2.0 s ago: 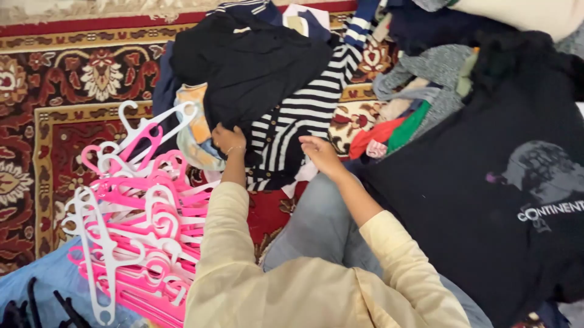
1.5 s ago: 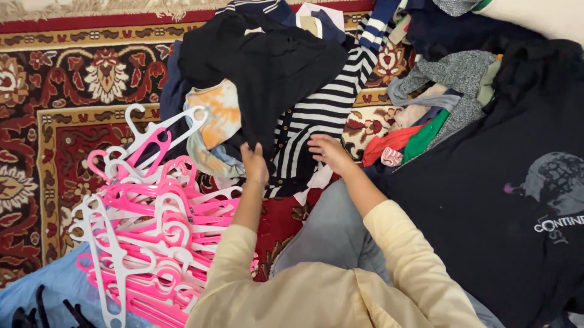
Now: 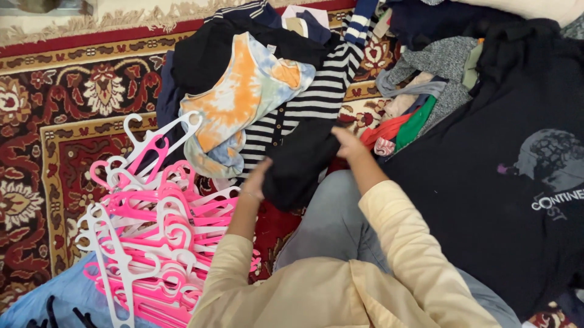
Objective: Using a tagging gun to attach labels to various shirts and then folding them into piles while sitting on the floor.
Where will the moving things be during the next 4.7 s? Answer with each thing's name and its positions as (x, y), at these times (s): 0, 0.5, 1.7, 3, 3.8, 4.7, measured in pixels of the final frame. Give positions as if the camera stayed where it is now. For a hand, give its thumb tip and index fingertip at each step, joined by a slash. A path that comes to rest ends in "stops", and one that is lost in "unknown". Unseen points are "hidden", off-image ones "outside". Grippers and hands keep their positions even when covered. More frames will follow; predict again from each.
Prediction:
plain black shirt: (299, 162) (341, 107) (458, 226) (456, 236) (457, 221) (450, 226)
left hand: (271, 156)/(267, 156) (284, 95)/(272, 67) (370, 203)/(380, 193) (409, 200)/(411, 198) (444, 212)/(444, 185) outside
right hand: (322, 128)/(322, 128) (421, 83)/(420, 71) (495, 298)/(498, 288) (493, 286)/(492, 277) (472, 234)/(490, 230) outside

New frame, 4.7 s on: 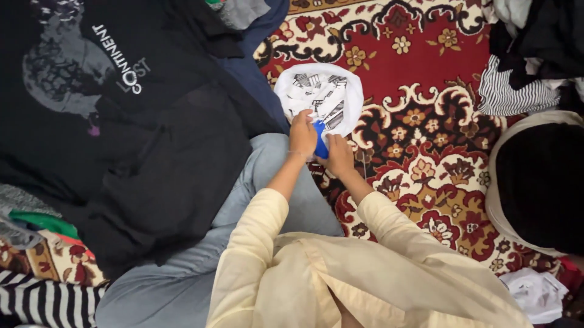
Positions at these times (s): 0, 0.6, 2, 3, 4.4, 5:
plain black shirt: (173, 182) (173, 182) (173, 182) (173, 182) (176, 201) (165, 212)
blue tagging gun: (320, 139) (363, 146) (359, 129) (326, 135) (161, 188) (163, 191)
black-and-white striped label tag: hidden hidden (334, 110) (308, 133) (169, 171) (169, 171)
left hand: (309, 125)/(312, 112) (330, 123)/(330, 119) (337, 109)/(336, 103) (306, 116)/(310, 107) (123, 192)/(127, 191) (125, 206)/(122, 192)
right hand: (318, 159)/(327, 135) (353, 163)/(355, 150) (349, 146)/(352, 132) (322, 146)/(323, 125) (180, 184)/(180, 169) (180, 185)/(181, 166)

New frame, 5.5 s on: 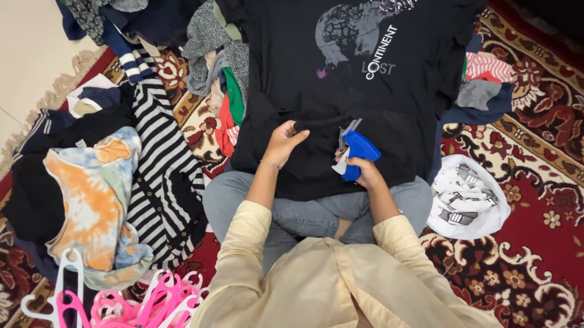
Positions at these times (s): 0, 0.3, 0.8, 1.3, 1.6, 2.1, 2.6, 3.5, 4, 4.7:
plain black shirt: (315, 162) (315, 165) (314, 161) (316, 162) (311, 158) (311, 158) (315, 155) (310, 171) (308, 172) (308, 167)
blue tagging gun: (358, 150) (357, 150) (357, 148) (357, 148) (356, 148) (357, 148) (357, 148) (341, 154) stops
black-and-white striped label tag: (341, 140) (341, 140) (340, 140) (340, 140) (340, 140) (341, 141) (340, 139) (320, 148) stops
left hand: (309, 133)/(305, 129) (315, 143)/(307, 133) (305, 136)/(308, 130) (306, 141)/(305, 129) (301, 136)/(300, 130) (204, 109)/(194, 100) (297, 116)/(290, 108) (307, 132)/(308, 123) stops
right hand: (342, 156)/(345, 142) (343, 157)/(343, 143) (342, 156)/(342, 144) (343, 157)/(342, 145) (342, 157)/(341, 144) (341, 154)/(343, 141) (342, 155)/(341, 142) (323, 167)/(323, 146) stops

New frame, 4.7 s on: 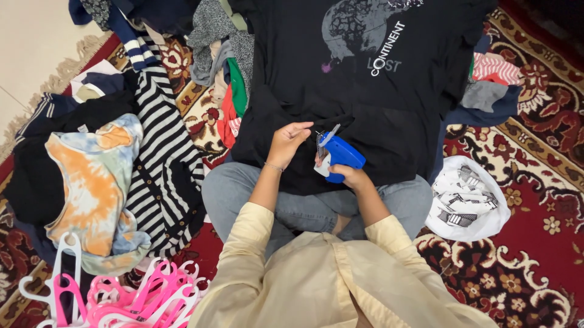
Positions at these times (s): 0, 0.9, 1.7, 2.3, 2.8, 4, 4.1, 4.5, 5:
plain black shirt: (308, 164) (307, 164) (347, 125) (346, 127) (349, 126) (313, 146) stops
blue tagging gun: (341, 155) (339, 154) (340, 154) (337, 154) (336, 154) (421, 167) (440, 174) (507, 204) (445, 196)
black-and-white striped label tag: (320, 147) (320, 147) (318, 151) (315, 151) (315, 148) (307, 133) stops
left hand: (309, 132)/(310, 124) (309, 132)/(310, 123) (316, 140)/(320, 135) (314, 143)/(319, 137) (312, 143)/(320, 137) (355, 138)/(359, 119) (388, 162)/(392, 140) (440, 241)/(452, 231) (406, 206)/(413, 200)
right hand: (321, 166)/(321, 147) (323, 168)/(321, 149) (324, 166)/(324, 146) (317, 164)/(320, 159) (323, 166)/(325, 166) (394, 169)/(391, 157) (410, 171)/(408, 155) (478, 200)/(490, 201) (440, 202)/(455, 198)

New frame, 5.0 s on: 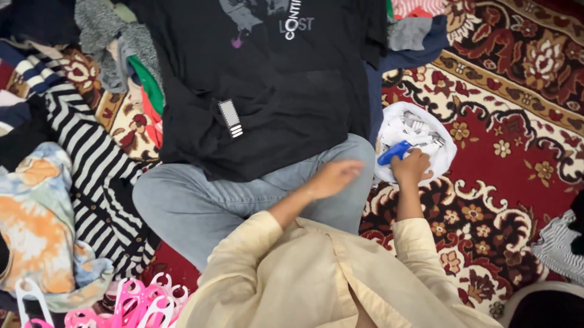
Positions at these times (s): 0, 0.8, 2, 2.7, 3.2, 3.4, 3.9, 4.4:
plain black shirt: (260, 126) (279, 124) (272, 16) outside (246, 7) (260, 34) (279, 61) (267, 65)
black-and-white striped label tag: (230, 118) (230, 118) outside hidden hidden hidden hidden hidden
left hand: (357, 172)/(363, 164) (247, 121)/(246, 111) outside (200, 18)/outside (157, 68)/(162, 75) (187, 105)/(184, 106) (202, 131)/(188, 123) (247, 134)/(235, 116)
right hand: (396, 159)/(409, 152) (314, 83)/(319, 66) outside (318, 18)/(329, 5) (320, 35)/(326, 44) (340, 90)/(338, 86) (360, 112)/(366, 88) (308, 117)/(315, 97)

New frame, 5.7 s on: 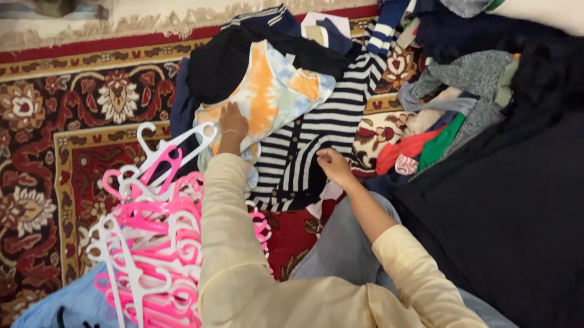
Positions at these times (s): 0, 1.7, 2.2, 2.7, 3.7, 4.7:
tie-dye tank top: (260, 100) (348, 186) (343, 135) (574, 141) (488, 239) (511, 228)
left hand: (242, 119)/(234, 104) (317, 180)/(332, 176) (257, 85)/(259, 83) (473, 26)/(476, 23) (399, 225)/(409, 201) outside
right hand: (317, 160)/(317, 154) (373, 163)/(364, 151) (484, 138)/(466, 132) unknown

